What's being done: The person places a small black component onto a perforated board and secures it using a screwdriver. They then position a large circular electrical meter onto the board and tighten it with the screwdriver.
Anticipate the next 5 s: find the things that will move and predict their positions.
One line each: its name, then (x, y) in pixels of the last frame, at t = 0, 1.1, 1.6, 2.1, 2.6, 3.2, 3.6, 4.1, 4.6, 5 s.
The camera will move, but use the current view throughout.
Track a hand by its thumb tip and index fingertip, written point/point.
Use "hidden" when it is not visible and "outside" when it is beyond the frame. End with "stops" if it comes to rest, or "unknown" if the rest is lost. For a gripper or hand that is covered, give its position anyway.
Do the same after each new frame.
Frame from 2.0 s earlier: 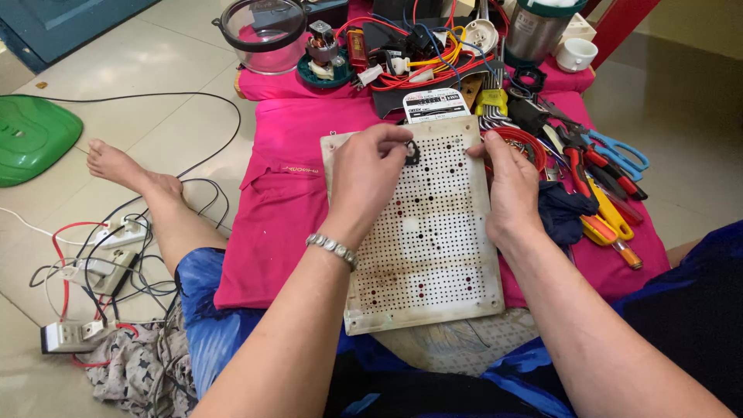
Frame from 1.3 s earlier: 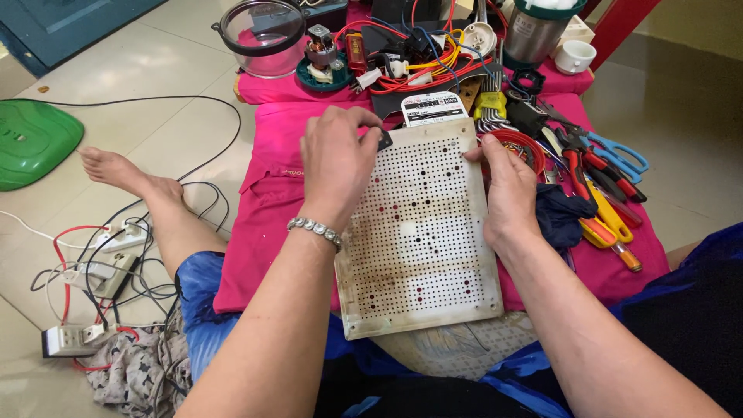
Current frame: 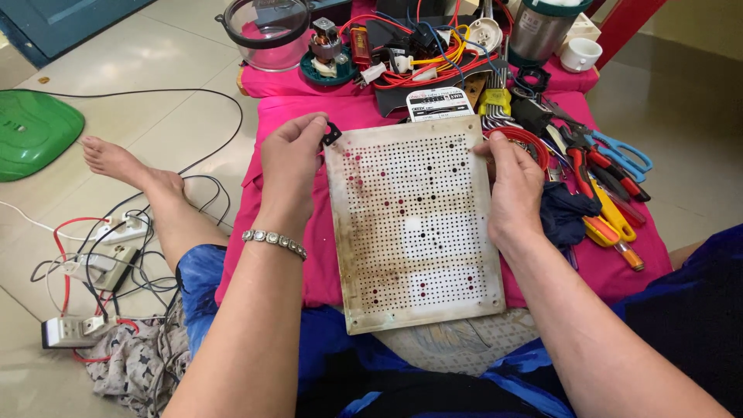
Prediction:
small black component: (331, 134) (365, 141) (424, 132) (429, 133) (460, 156) (467, 152) (458, 149) stops
left hand: (322, 122)/(323, 114) (358, 132)/(352, 118) (418, 127)/(424, 115) (422, 126)/(423, 120) (459, 146)/(468, 143) (467, 144)/(461, 145) (462, 159)/(460, 140) stops
right hand: (495, 138)/(483, 149) (497, 147)/(502, 132) (493, 140)/(496, 134) stops

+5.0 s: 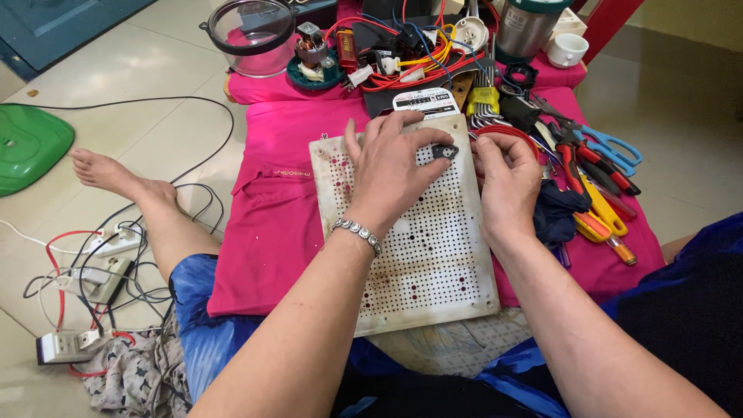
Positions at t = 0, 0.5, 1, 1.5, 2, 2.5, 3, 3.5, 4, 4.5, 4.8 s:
white perforated board: (407, 223) (407, 223) (407, 223) (405, 223) (396, 229) stops
small metal screw: hidden hidden hidden hidden (466, 133) (449, 151) (450, 151) hidden hidden hidden hidden
right hand: (485, 140)/(485, 138) (483, 140)/(483, 139) (483, 141)/(484, 139) (482, 140)/(483, 137) (475, 138)/(474, 133) (460, 159)/(460, 155) (456, 159)/(460, 158) (454, 149)/(465, 165) (455, 146)/(468, 167) (458, 150)/(466, 172) (454, 154)/(464, 168)

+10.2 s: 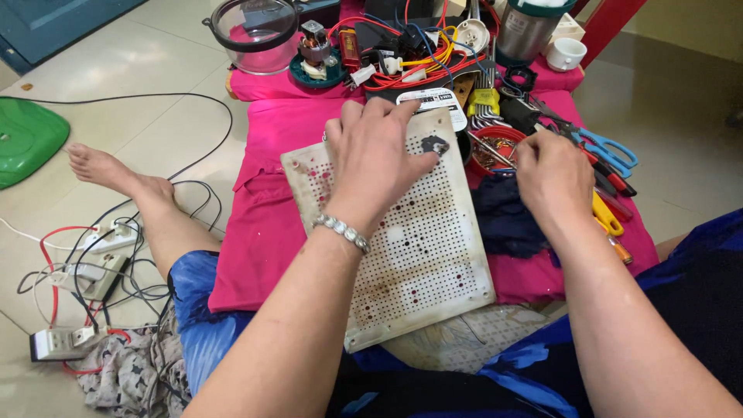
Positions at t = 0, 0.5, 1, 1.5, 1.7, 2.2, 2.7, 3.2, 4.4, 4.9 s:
white perforated board: (391, 226) (386, 229) (381, 227) (380, 228) (379, 228) (385, 228) (384, 223) (385, 227) (360, 204) (343, 185)
small black component: (434, 145) (423, 147) (413, 142) (413, 143) (412, 144) (428, 155) (427, 148) (423, 147) (406, 130) (394, 112)
yellow and red screwdriver: (596, 200) (602, 199) (563, 159) (526, 182) (513, 220) (516, 228) (530, 253) (553, 271) (571, 248) (530, 231)
left hand: (429, 157)/(416, 106) (419, 164)/(401, 113) (411, 159)/(392, 108) (409, 161)/(393, 108) (412, 158)/(394, 108) (414, 148)/(402, 111) (429, 163)/(406, 110) (419, 164)/(406, 112) (405, 148)/(369, 99) (390, 128)/(360, 64)
right hand: (525, 148)/(522, 154) (531, 169)/(527, 167) (539, 161)/(538, 157) (504, 156)/(481, 166) (486, 191)/(464, 204) (486, 198)/(469, 205) (491, 259)/(466, 223) (522, 269)/(504, 242) (537, 243)/(518, 222) (482, 224)/(454, 199)

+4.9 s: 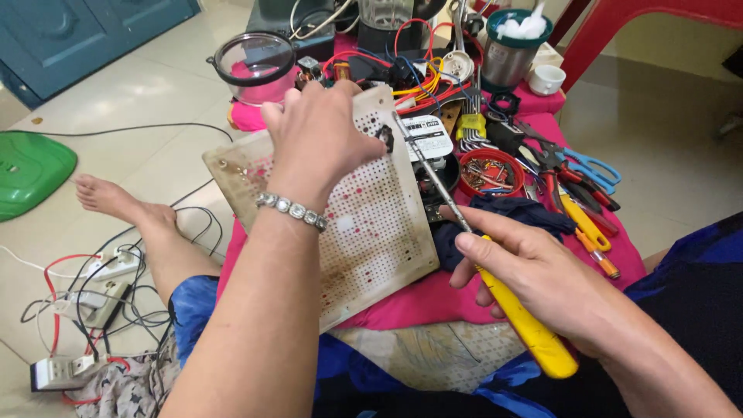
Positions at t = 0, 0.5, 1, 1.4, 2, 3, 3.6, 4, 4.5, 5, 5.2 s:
small black component: (384, 138) (392, 138) (394, 137) (395, 137) (396, 137) (403, 139) (395, 134) (394, 132) (396, 138) (392, 133) (392, 133)
yellow and red screwdriver: (477, 243) (491, 256) (516, 254) (516, 250) (519, 245) (515, 233) (515, 232) (519, 224) (522, 214) (520, 216) (527, 204)
left hand: (380, 152)/(352, 95) (372, 148)/(370, 106) (371, 139)/(374, 104) (371, 141)/(375, 103) (374, 139)/(379, 103) (396, 142)/(391, 123) (384, 139)/(377, 102) (383, 140)/(402, 127) (385, 137)/(392, 125) stops
right hand: (465, 241)/(441, 218) (479, 281)/(455, 226) (505, 272)/(481, 233) (505, 270)/(486, 233) (506, 257)/(484, 228) (521, 215)/(490, 214) (522, 217)/(490, 214) (513, 219)/(489, 208) (529, 204)/(497, 202) (520, 208)/(505, 220) (543, 188)/(499, 208)

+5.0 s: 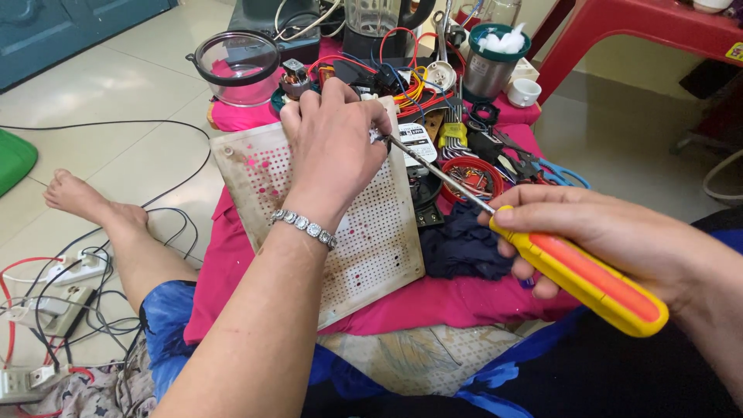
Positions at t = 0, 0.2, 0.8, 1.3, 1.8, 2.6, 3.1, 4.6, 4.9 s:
white perforated board: (329, 208) (329, 208) (311, 206) (277, 96) (306, 101) (295, 129) (308, 124) stops
small black component: (382, 139) (383, 139) (364, 143) (289, 72) (270, 84) (249, 148) (268, 147) (270, 130) (267, 131)
yellow and red screwdriver: (505, 221) (512, 209) (498, 230) (410, 199) (389, 205) (365, 220) (384, 228) (373, 209) (372, 210)
left hand: (374, 142)/(385, 133) (373, 142)/(385, 132) (346, 142)/(342, 115) (266, 72)/(270, 40) (262, 101)/(232, 81) (253, 162)/(222, 134) (266, 165)/(243, 129) (262, 145)/(251, 111) (256, 149)/(241, 110)
right hand: (506, 212)/(491, 225) (527, 193)/(485, 212) (494, 218)/(459, 236) (409, 202)/(380, 199) (381, 218)/(361, 206) (366, 234)/(359, 227) (386, 240)/(375, 230) (371, 216)/(364, 213) (368, 221)/(369, 214)

